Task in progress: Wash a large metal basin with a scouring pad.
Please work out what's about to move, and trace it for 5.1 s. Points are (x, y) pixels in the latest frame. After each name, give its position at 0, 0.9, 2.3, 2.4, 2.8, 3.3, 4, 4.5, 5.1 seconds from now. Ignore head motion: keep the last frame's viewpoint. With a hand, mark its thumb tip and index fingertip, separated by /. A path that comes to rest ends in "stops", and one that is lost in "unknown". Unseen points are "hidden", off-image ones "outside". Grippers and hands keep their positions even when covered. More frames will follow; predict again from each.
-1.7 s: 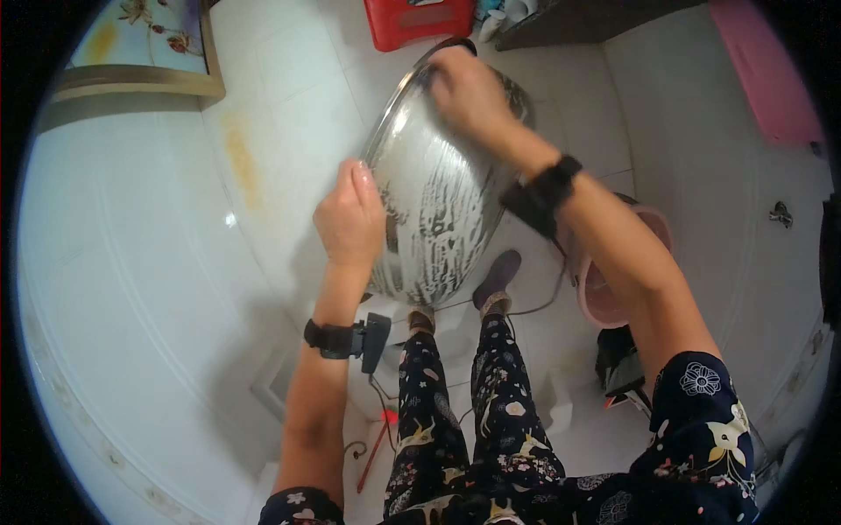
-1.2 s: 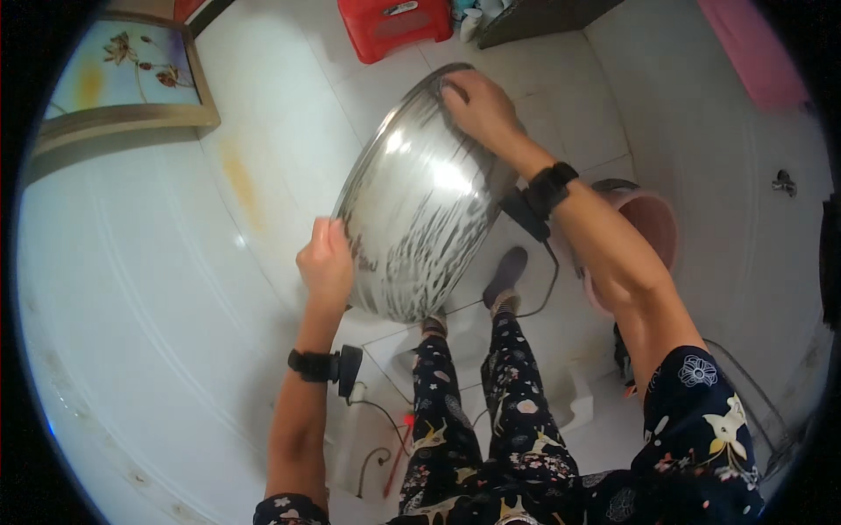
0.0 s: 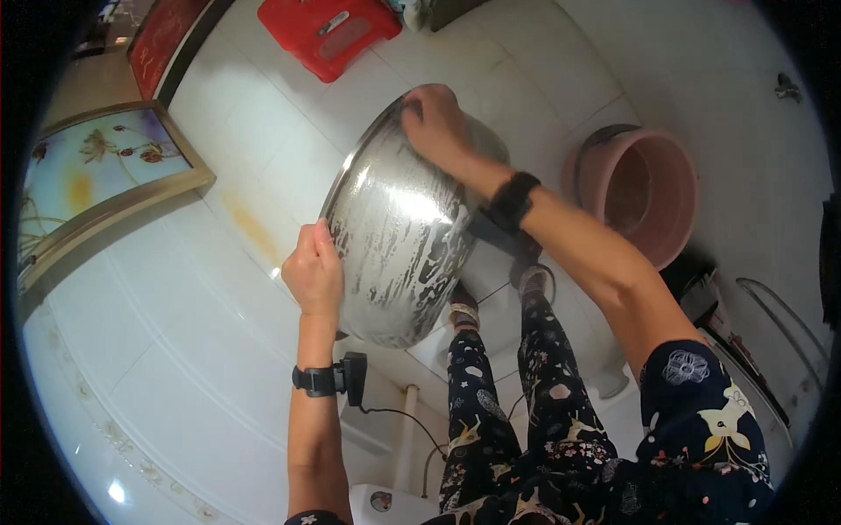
large stainless steel basin: (410, 218) (412, 231) (416, 222) (423, 220) (436, 234) (413, 257) (466, 204) (420, 191) (387, 192)
steel wool scouring pad: (413, 108) hidden hidden hidden hidden (470, 180) (492, 128) (422, 91) (384, 88)
left hand: (320, 223)/(326, 239) (329, 241)/(333, 255) (330, 198)/(337, 221) (343, 196)/(348, 217) (365, 225)/(366, 241) (363, 267)/(346, 267) (411, 253)/(407, 255) (370, 234)/(370, 239) (297, 199)/(314, 223)
right hand: (397, 124)/(396, 112) (405, 168)/(400, 158) (398, 284)/(385, 273) (410, 287)/(394, 276) (416, 271)/(400, 253) (463, 186)/(463, 167) (488, 140)/(503, 109) (429, 103)/(422, 82) (343, 142)/(342, 130)

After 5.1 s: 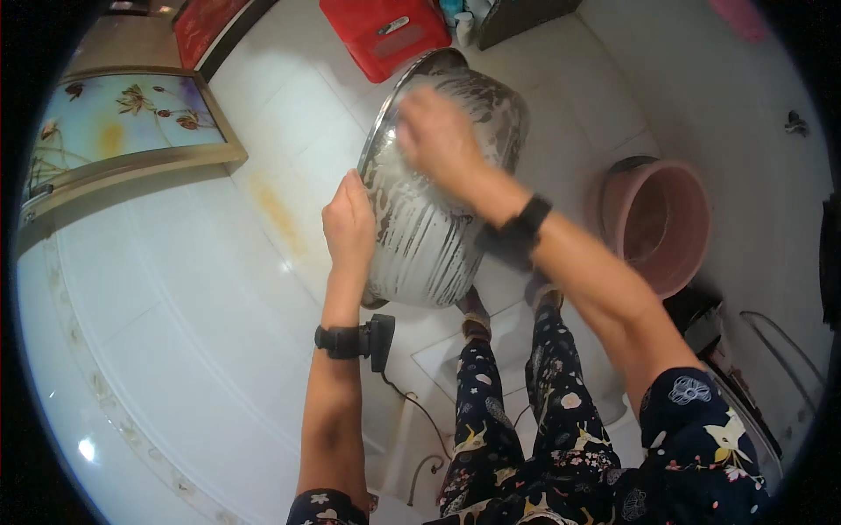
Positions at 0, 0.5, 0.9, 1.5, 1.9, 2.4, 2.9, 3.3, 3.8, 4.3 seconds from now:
large stainless steel basin: (440, 181) (421, 182) (413, 175) (409, 175) (404, 181) (416, 176) (505, 217) (493, 225) (464, 214) (436, 218)
steel wool scouring pad: (448, 87) (420, 81) (476, 67) (482, 69) (429, 86) (496, 95) (549, 108) (555, 187) (555, 171) (524, 215)
left hand: (354, 172)/(362, 201) (345, 196)/(349, 210) (331, 172)/(334, 182) (311, 179)/(314, 192) (303, 186)/(309, 202) (313, 184)/(319, 194) (431, 220)/(420, 238) (479, 286)/(478, 279) (417, 285)/(428, 270) (411, 295)/(421, 283)
right hand: (406, 127)/(406, 116) (428, 99)/(424, 88) (469, 83)/(470, 70) (482, 71)/(481, 69) (425, 104)/(422, 81) (371, 210)/(359, 185) (547, 112)/(549, 110) (568, 217)/(559, 188) (562, 176)/(555, 165) (528, 215)/(518, 207)

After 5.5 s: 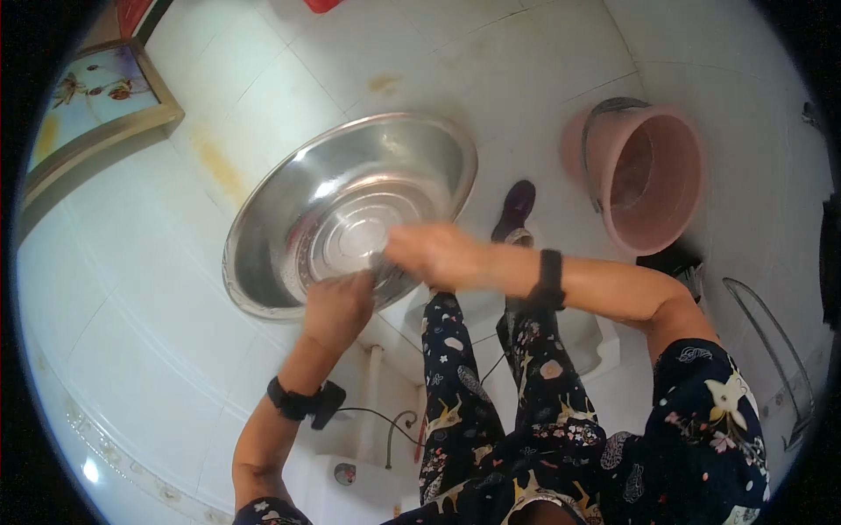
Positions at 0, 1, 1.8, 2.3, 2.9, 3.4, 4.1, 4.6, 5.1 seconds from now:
large stainless steel basin: (351, 217) (343, 229) (363, 222) (374, 204) (372, 209) (375, 209) (352, 215) (345, 207) (344, 208)
steel wool scouring pad: (385, 266) (376, 293) (480, 239) (483, 195) (464, 203) (473, 186) (390, 285) (460, 216) (435, 255)
left hand: (356, 297)/(359, 291) (331, 320)/(338, 313) (331, 326)/(332, 318) (336, 310)/(341, 301) (331, 315)/(333, 306) (338, 316)/(341, 311) (362, 297)/(368, 291) (315, 314)/(317, 303) (322, 318)/(325, 312)
right hand: (425, 252)/(405, 244) (409, 282)/(391, 274) (484, 247)/(468, 236) (480, 199)/(468, 193) (473, 221)/(462, 206) (477, 191)/(475, 184) (411, 272)/(401, 267) (468, 218)/(461, 209) (444, 249)/(431, 247)

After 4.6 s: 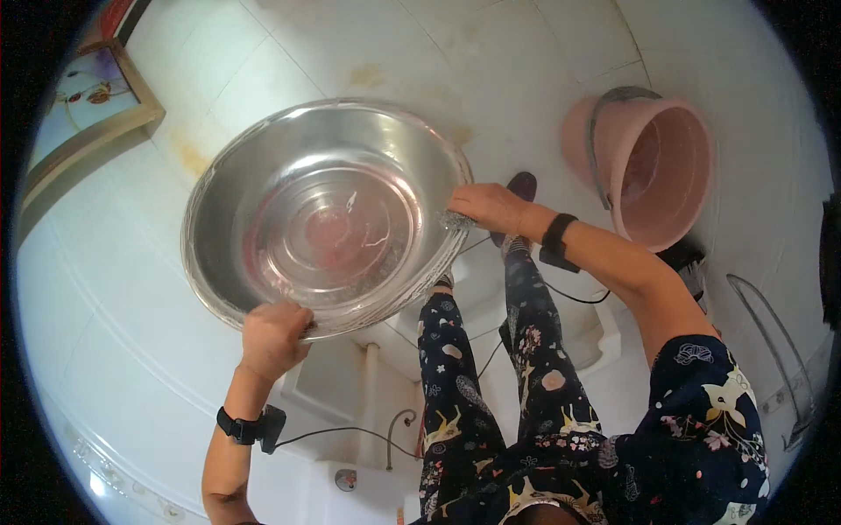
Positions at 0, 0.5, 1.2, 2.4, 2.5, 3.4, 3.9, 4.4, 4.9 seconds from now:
large stainless steel basin: (328, 219) (331, 212) (396, 134) (442, 149) (445, 159) (457, 198) (462, 186) (461, 195) (463, 188)
steel wool scouring pad: (456, 219) (431, 260) (478, 156) (454, 226) (413, 243) (541, 210) (533, 207) (450, 167) (434, 182)
left hand: (305, 337)/(306, 327) (316, 326)/(318, 320) (384, 254)/(385, 239) (391, 236)/(400, 244) (387, 239)/(394, 244) (359, 204)/(351, 206) (450, 288)/(446, 289) (423, 281)/(416, 283) (415, 266)/(404, 269)
right hand: (465, 220)/(457, 212) (439, 253)/(425, 251) (478, 167)/(482, 152) (452, 234)/(452, 222) (413, 254)/(408, 237) (545, 224)/(542, 210) (539, 223)/(538, 210) (460, 173)/(454, 159) (453, 192)/(439, 182)

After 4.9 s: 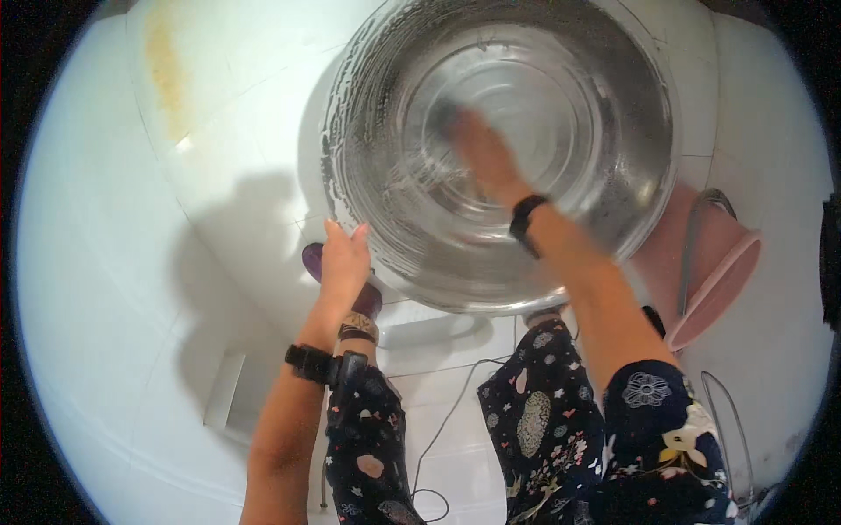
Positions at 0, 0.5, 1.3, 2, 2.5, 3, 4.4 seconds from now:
large stainless steel basin: (499, 139) (506, 141) (496, 168) (509, 176) (504, 168) (399, 120) (436, 141)
steel wool scouring pad: (449, 119) (421, 189) (517, 237) (450, 272) (468, 289) (431, 249) (556, 189)
left hand: (364, 226)/(340, 226) (367, 216)/(349, 224) (337, 192)/(338, 213) (352, 174)/(337, 182) (340, 173)/(342, 192) (403, 249)/(406, 252) (382, 264)/(400, 261)
right hand: (468, 147)/(457, 122) (419, 224)/(416, 196) (521, 259)/(525, 242) (451, 301)/(450, 276) (482, 309)/(470, 288) (439, 265)/(432, 241) (566, 210)/(570, 204)

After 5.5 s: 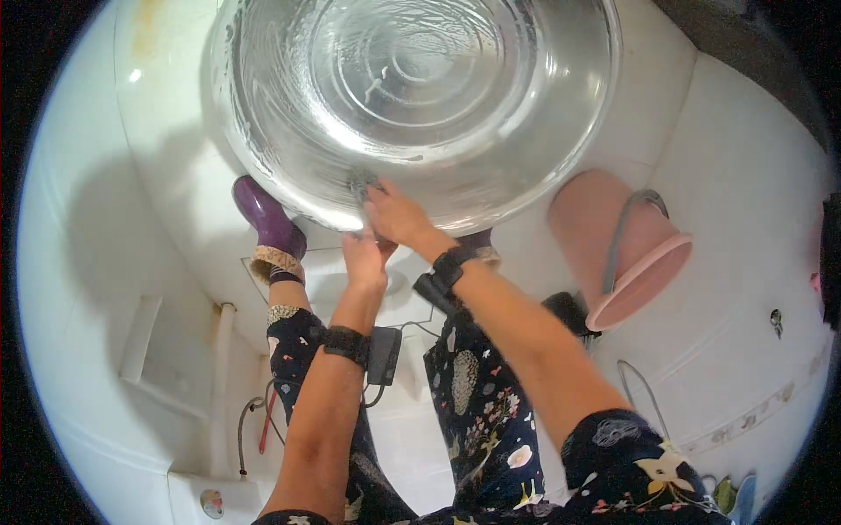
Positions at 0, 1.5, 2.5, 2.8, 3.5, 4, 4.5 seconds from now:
large stainless steel basin: (420, 72) (432, 87) (435, 99) (443, 96) (434, 99) (434, 95) (381, 82)
steel wool scouring pad: (364, 185) (438, 160) (498, 182) (352, 183) (436, 203) (403, 222) (425, 194)
left hand: (368, 220)/(365, 219) (337, 217)/(345, 223) (324, 212)/(324, 215) (328, 211)/(336, 213) (329, 218)/(332, 219) (327, 196)/(318, 198) (321, 214)/(328, 224)
right hand: (379, 222)/(378, 205) (435, 192)/(437, 187) (495, 212)/(500, 197) (370, 221)/(369, 210) (435, 228)/(433, 209) (423, 245)/(413, 222) (444, 218)/(438, 207)

